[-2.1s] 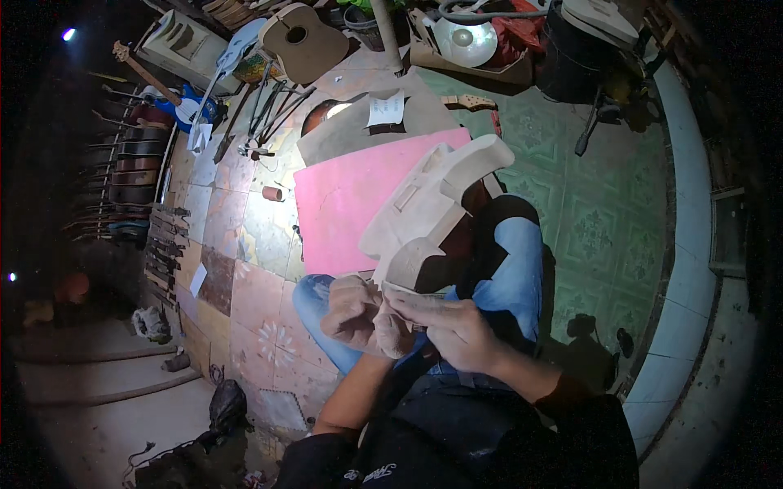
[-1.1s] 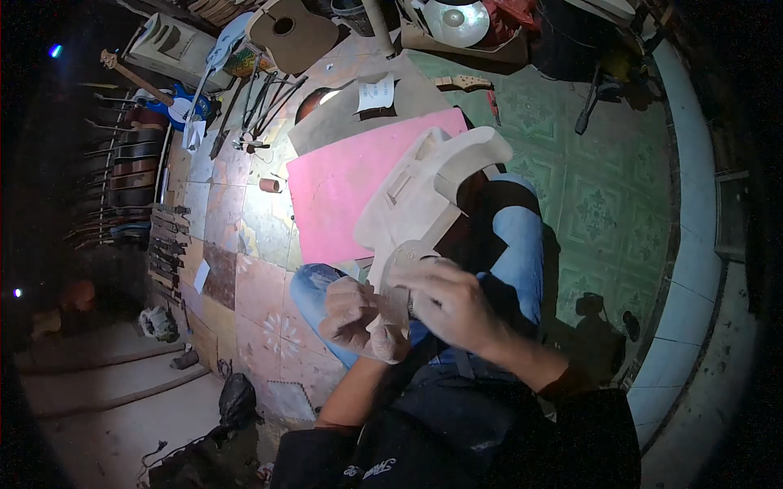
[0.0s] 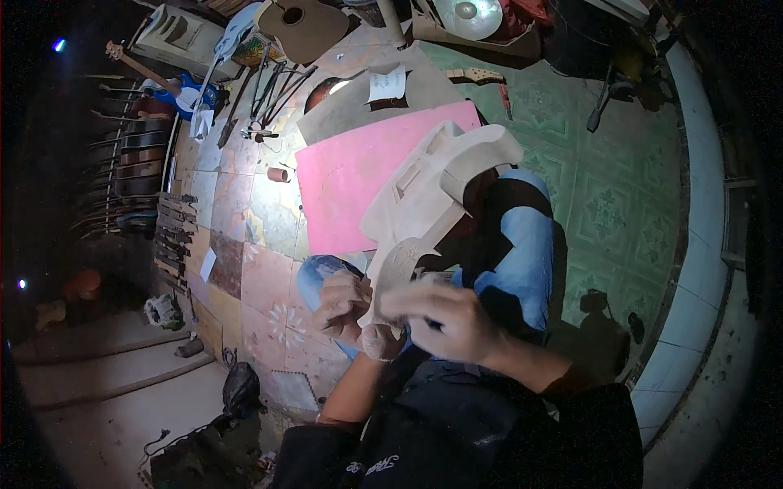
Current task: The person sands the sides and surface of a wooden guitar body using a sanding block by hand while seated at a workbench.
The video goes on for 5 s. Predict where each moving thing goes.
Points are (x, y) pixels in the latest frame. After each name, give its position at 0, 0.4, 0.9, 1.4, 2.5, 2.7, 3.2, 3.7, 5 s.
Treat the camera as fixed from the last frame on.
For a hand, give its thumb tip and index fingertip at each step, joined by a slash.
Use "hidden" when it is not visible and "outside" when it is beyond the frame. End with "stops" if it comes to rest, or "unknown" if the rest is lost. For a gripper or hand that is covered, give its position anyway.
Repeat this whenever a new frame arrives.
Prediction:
unfinished wooden electric guitar body: (426, 198) (420, 197) (419, 194) (416, 192) (382, 195) (377, 194) (377, 195) (379, 195) (396, 194)
small sandpaper sanding block: (391, 303) (384, 301) (382, 300) (373, 299) (366, 226) (359, 224) (357, 223) (361, 218) (360, 272)
left hand: (374, 338)/(385, 273) (350, 320)/(358, 277) (371, 308)/(372, 297) (350, 292)/(345, 286) (340, 275)/(303, 289) (329, 276)/(307, 289) (278, 309)/(280, 292) (324, 281)/(284, 257) (375, 304)/(325, 271)
right hand: (416, 316)/(393, 299) (414, 310)/(384, 295) (412, 318)/(385, 303) (410, 311)/(384, 294) (377, 265)/(351, 242) (373, 266)/(347, 243) (367, 267)/(343, 241) (377, 259)/(347, 238) (393, 297)/(365, 274)

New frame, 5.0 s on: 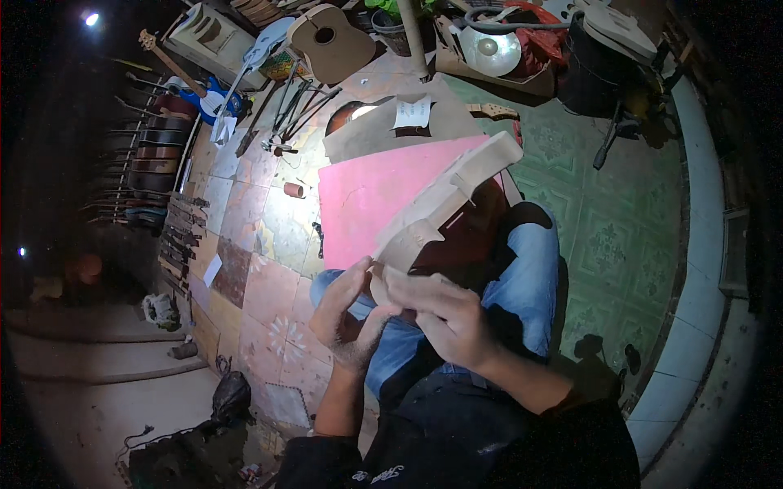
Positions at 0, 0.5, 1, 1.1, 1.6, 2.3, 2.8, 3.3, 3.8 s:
unfinished wooden electric guitar body: (433, 208) (439, 209) (434, 201) (435, 202) (441, 190) (442, 185) (442, 192) stops
small sandpaper sanding block: (394, 275) (400, 267) (423, 249) (430, 231) (424, 220) (408, 232) (411, 239) (409, 242) (408, 251)
left hand: (404, 307)/(363, 271) (409, 305)/(373, 272) (421, 299)/(384, 266) (420, 294)/(384, 259) (407, 279)/(369, 245) (395, 274)/(365, 242) (400, 284)/(371, 250) (404, 287)/(371, 254) (404, 294)/(367, 263)
right hand: (422, 301)/(399, 278) (424, 294)/(405, 271) (438, 282)/(424, 249) (444, 270)/(426, 238) (438, 257)/(418, 228) (438, 256)/(414, 227) (438, 262)/(415, 231) (433, 263)/(414, 236) (432, 263)/(411, 240)

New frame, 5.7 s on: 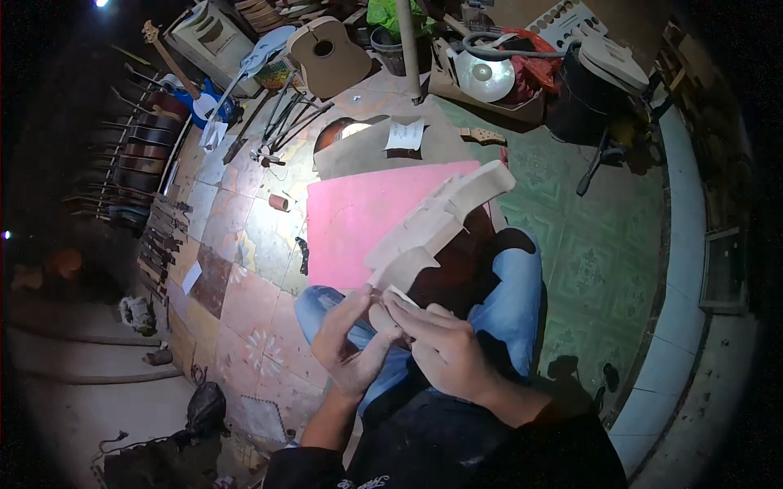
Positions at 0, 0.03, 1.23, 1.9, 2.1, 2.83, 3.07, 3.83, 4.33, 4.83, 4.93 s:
unfinished wooden electric guitar body: (428, 227) (430, 228) (429, 224) (383, 194) (380, 189) (372, 185) (367, 183) (375, 188) (381, 191) stops
small sandpaper sanding block: (399, 295) (401, 294) (396, 278) (445, 267) (438, 278) stops
left hand: (400, 329)/(368, 300) (400, 329)/(368, 300) (394, 320)/(356, 291) (309, 214)/(278, 197) (325, 188)/(265, 188) (254, 175)/(248, 169) (262, 177)/(244, 169) (295, 197)/(274, 176) (281, 193)/(278, 185) (289, 205)/(282, 190) (287, 203)/(282, 192)
right hand: (417, 328)/(393, 297) (416, 327)/(393, 295) (418, 302)/(395, 273) (452, 290)/(445, 268) (442, 294)/(435, 278) (437, 276)/(438, 285) (437, 277)/(436, 281) (442, 285)/(437, 275) stops

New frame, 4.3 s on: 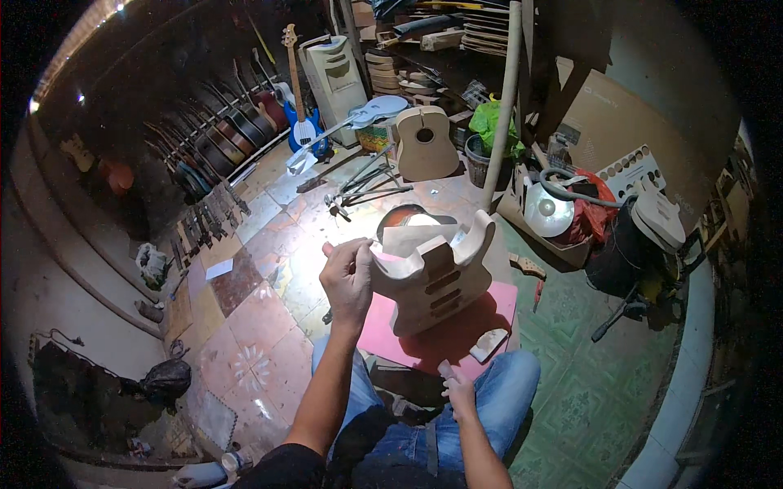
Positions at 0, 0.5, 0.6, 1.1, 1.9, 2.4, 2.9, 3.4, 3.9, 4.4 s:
unfinished wooden electric guitar body: (438, 282) (440, 284) (438, 284) (444, 290) (441, 288) (439, 290) (446, 321) (438, 304) (432, 293) (406, 289)
small sandpaper sanding block: (447, 369) (445, 369) (445, 369) (451, 335) (413, 293) (503, 336) (513, 367) (513, 324) (470, 283) (425, 279)
left hand: (365, 250)/(365, 243) (367, 262)/(366, 248) (366, 260)/(365, 250) (385, 273)/(385, 264) (396, 278)/(393, 274) (417, 290)/(394, 270) (406, 317)/(393, 294) (387, 272)/(385, 252) (447, 296)/(463, 254) (389, 284)/(382, 245)
right hand: (446, 379)/(443, 371) (445, 379)/(440, 372) (445, 379)/(441, 371) (453, 354)/(451, 330) (430, 322)/(414, 285) (504, 352)/(508, 348) (523, 353)/(518, 351) (504, 344)/(515, 319) (461, 318)/(476, 275) (427, 302)/(426, 271)

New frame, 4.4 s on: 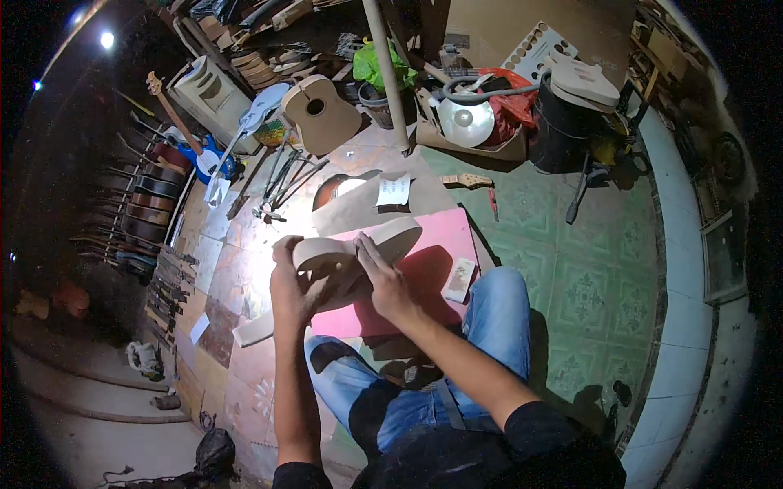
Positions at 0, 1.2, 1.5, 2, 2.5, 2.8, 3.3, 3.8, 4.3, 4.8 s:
unfinished wooden electric guitar body: (345, 269) (336, 278) (324, 287) (326, 287) (320, 290) (338, 244) (366, 227) (360, 240) (345, 251) (339, 269)
small sandpaper sanding block: (362, 248) (284, 288) (367, 237) (393, 227) (395, 237) (413, 181) (377, 168) (410, 158) (336, 217) (333, 247)
left hand: (326, 272)/(300, 239) (276, 300)/(287, 278) (292, 289)/(267, 286) (279, 294)/(260, 294) (259, 303)/(239, 301) (274, 299)/(259, 288) (361, 284)/(327, 259) (338, 267)/(316, 232) (323, 286)/(298, 253) (309, 315)/(283, 286)
right hand: (375, 269)/(359, 240) (319, 313)/(290, 281) (379, 251)/(364, 228) (396, 243)/(388, 223) (392, 254)/(380, 233) (416, 207)/(401, 181) (390, 186)/(362, 160) (419, 193)/(398, 155) (374, 235)/(342, 206) (365, 254)/(330, 228)

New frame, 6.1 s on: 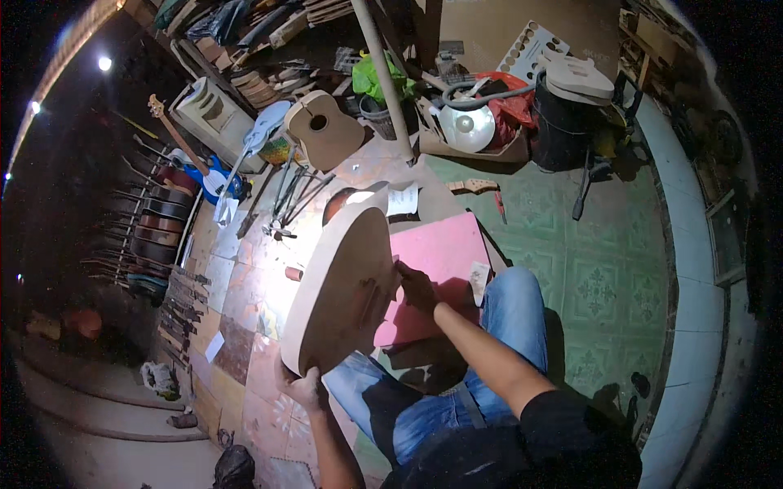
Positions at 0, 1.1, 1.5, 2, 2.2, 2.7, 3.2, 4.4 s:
unfinished wooden electric guitar body: (345, 291) (340, 276) (340, 277) (333, 289) (352, 277) (339, 301) (345, 298) (371, 299)
small sandpaper sanding block: (398, 265) (303, 312) (310, 317) (382, 249) (382, 248) (383, 248) (384, 247) (370, 281)
left hand: (311, 370)/(283, 344) (312, 356)/(283, 331) (315, 359)/(284, 336) (305, 358)/(275, 340) (313, 349)/(288, 325) (297, 339)/(282, 330) (303, 362)/(299, 342) (344, 322)/(323, 309)
right hand: (399, 271)/(387, 261) (339, 318)/(307, 308) (350, 315)/(316, 307) (383, 261)/(373, 248) (432, 276)/(431, 274) (397, 255)/(386, 256) (370, 250)/(371, 249) (388, 297)/(365, 278)

